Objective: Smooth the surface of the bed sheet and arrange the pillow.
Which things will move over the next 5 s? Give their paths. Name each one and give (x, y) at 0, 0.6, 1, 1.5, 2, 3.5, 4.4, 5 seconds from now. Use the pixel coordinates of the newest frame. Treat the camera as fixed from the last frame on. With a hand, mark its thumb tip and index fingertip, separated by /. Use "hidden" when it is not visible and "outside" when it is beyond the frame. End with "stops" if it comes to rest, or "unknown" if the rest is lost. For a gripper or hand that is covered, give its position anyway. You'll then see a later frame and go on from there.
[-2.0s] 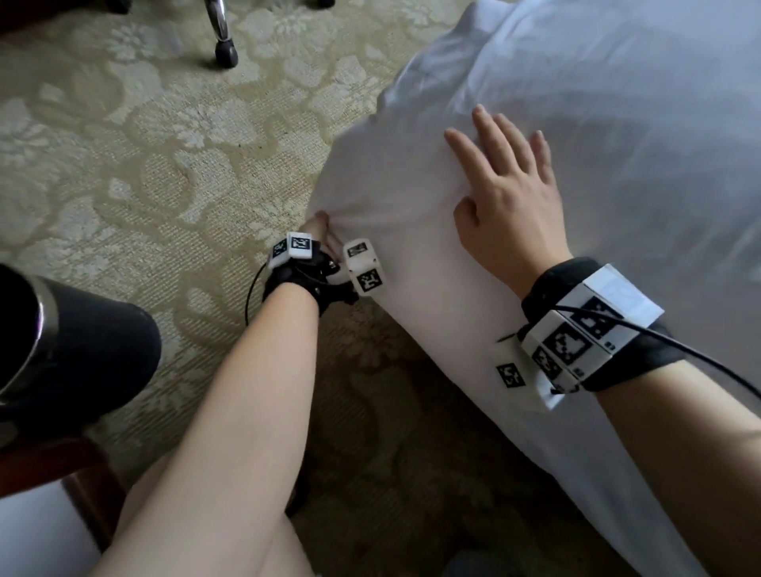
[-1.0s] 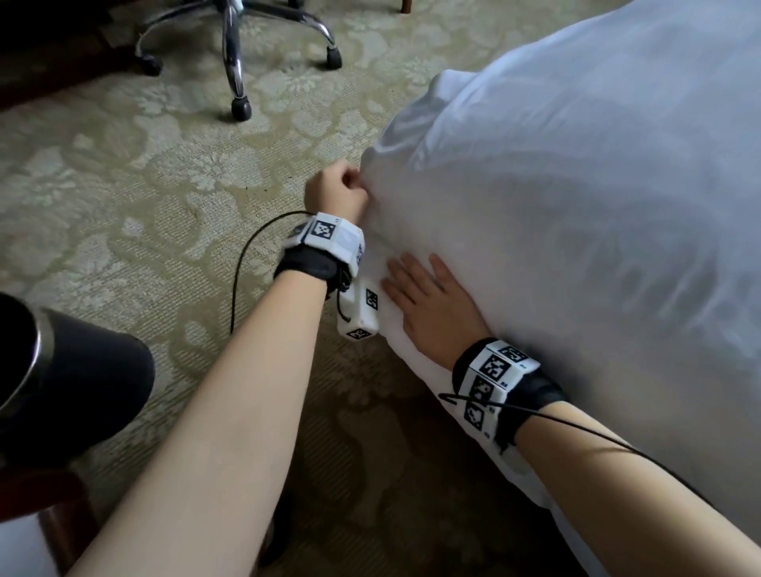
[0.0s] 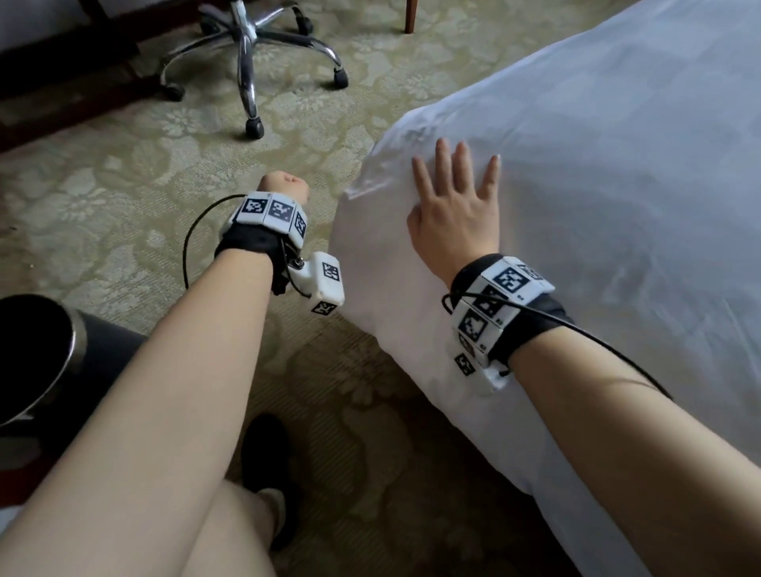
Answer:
left hand: (293, 185)/(302, 186) (216, 204)/(217, 195) (174, 132)/(176, 114) outside outside outside outside outside
right hand: (421, 205)/(419, 152) (319, 300)/(323, 299) (282, 192)/(262, 191) outside outside outside outside outside

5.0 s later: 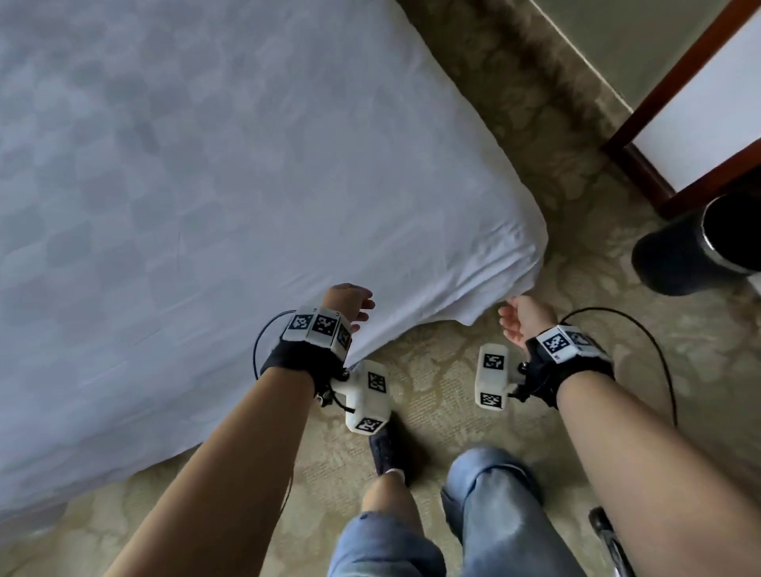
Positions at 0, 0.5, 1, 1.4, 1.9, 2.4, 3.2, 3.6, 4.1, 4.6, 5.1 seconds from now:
white checkered duvet: (226, 190) (351, 262) (366, 266) (357, 276) (372, 294) (365, 291) (316, 265) (329, 270) (338, 280) (325, 275) (289, 259)
left hand: (366, 292)/(372, 294) (408, 298)/(388, 271) (408, 290)/(403, 267) (403, 308)/(402, 290) (419, 320)/(412, 320) (412, 324)/(411, 334) (295, 319)/(261, 315) (325, 320)/(287, 315) (414, 314)/(428, 292) (366, 336)/(377, 314) (316, 348)/(313, 323)
right hand: (511, 304)/(507, 306) (474, 282)/(493, 288) (497, 288)/(506, 286) (509, 264)/(534, 249) (528, 275)/(531, 266) (529, 265)/(537, 256) (472, 263)/(495, 247) (501, 266)/(527, 253) (487, 257)/(507, 246) (441, 288)/(457, 263) (361, 317)/(341, 303)

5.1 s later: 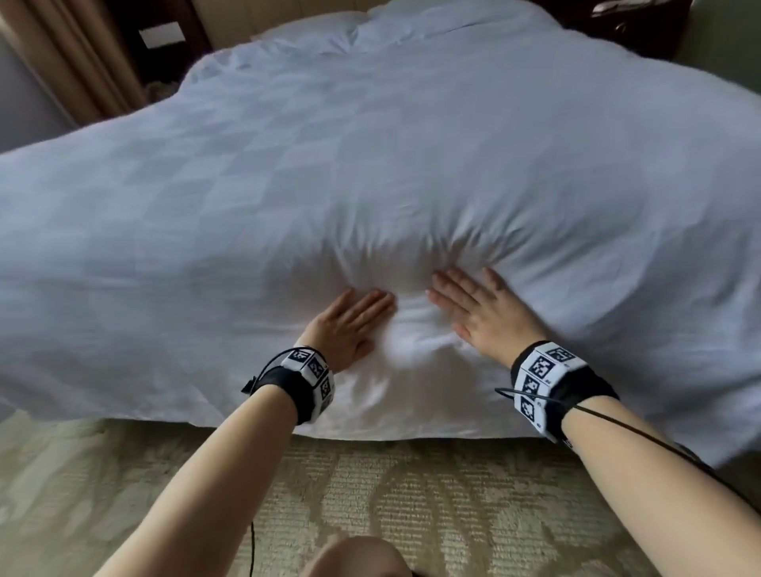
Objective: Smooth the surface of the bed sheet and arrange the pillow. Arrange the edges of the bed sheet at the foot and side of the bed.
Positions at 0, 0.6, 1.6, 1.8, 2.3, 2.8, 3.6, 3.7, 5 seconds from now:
white checkered duvet: (392, 190) (331, 192) (155, 238) (160, 244) (62, 255) (52, 245) (40, 255) (48, 254) (51, 274)
left hand: (365, 342)/(379, 306) (241, 373)/(250, 319) (179, 357)/(168, 312) (162, 379)/(165, 336) (2, 316)/outside (3, 320)/outside outside outside outside
right hand: (455, 322)/(434, 277) (367, 352)/(350, 327) (215, 315)/(175, 294) (222, 340)/(193, 318) (20, 318)/outside (54, 315)/(11, 294) outside outside outside

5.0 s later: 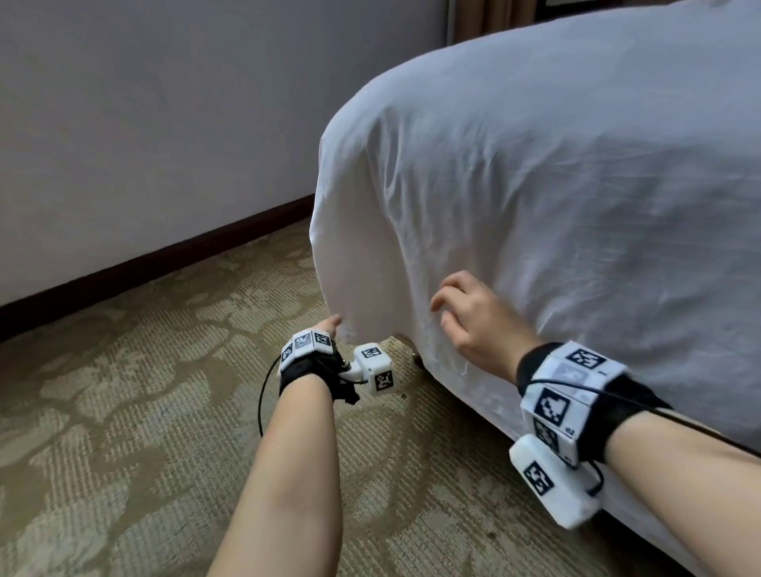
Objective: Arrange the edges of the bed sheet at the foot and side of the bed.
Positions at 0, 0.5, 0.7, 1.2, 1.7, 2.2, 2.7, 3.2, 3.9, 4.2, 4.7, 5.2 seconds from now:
white checkered duvet: (571, 202) (524, 202) outside outside outside outside outside outside outside outside outside outside
left hand: (347, 316)/(339, 334) (347, 350)/(347, 351) (353, 381)/(339, 385) (347, 327)/(359, 327) outside unknown
right hand: (441, 305)/(432, 305) (441, 275)/(424, 281) (443, 282)/(426, 286) (526, 259)/(501, 268) outside unknown

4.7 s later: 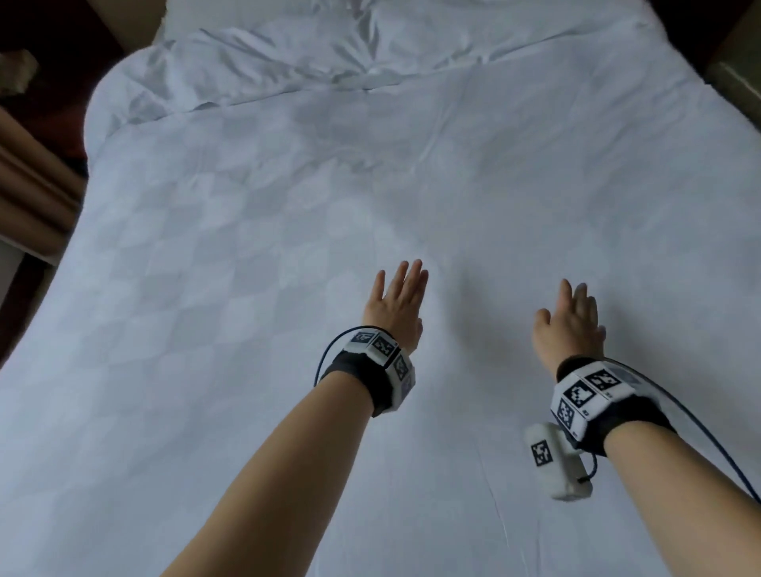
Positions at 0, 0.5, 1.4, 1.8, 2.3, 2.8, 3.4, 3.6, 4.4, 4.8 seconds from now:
white checkered duvet: (392, 262) (390, 267) (311, 306) (288, 306) (274, 324) (311, 278) stops
left hand: (421, 314)/(421, 266) (413, 279)/(406, 246) (145, 339)/(123, 319) (26, 410)/(1, 405) outside outside outside outside unknown
right hand: (549, 312)/(567, 282) (492, 289)/(506, 262) (229, 332)/(240, 301) (125, 364)/(137, 332) (15, 444)/(21, 413) outside outside outside outside outside

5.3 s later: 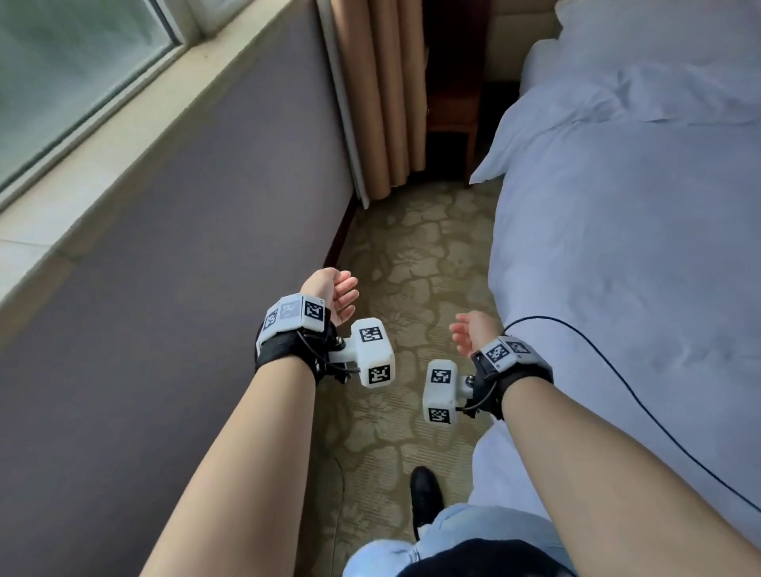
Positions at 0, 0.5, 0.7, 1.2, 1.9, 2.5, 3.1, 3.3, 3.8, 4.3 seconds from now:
white checkered duvet: (636, 285) (636, 285) (636, 285) (636, 285) (636, 285) (686, 363) (701, 379) (713, 376) (720, 353) (696, 333)
left hand: (341, 281)/(347, 274) (525, 194)/(539, 194) (599, 181)/(614, 190) (719, 248)/(709, 267) (718, 306)/outside (693, 288)/(715, 281) (760, 362)/outside (742, 428)/outside (669, 425)/(706, 457) (624, 332)/(656, 345)
right hand: (468, 321)/(457, 319) (597, 301)/(586, 293) (646, 308)/(636, 295) (687, 396)/(684, 378) (726, 383)/outside (739, 327)/outside (716, 567)/outside outside outside (639, 370)/(659, 372)

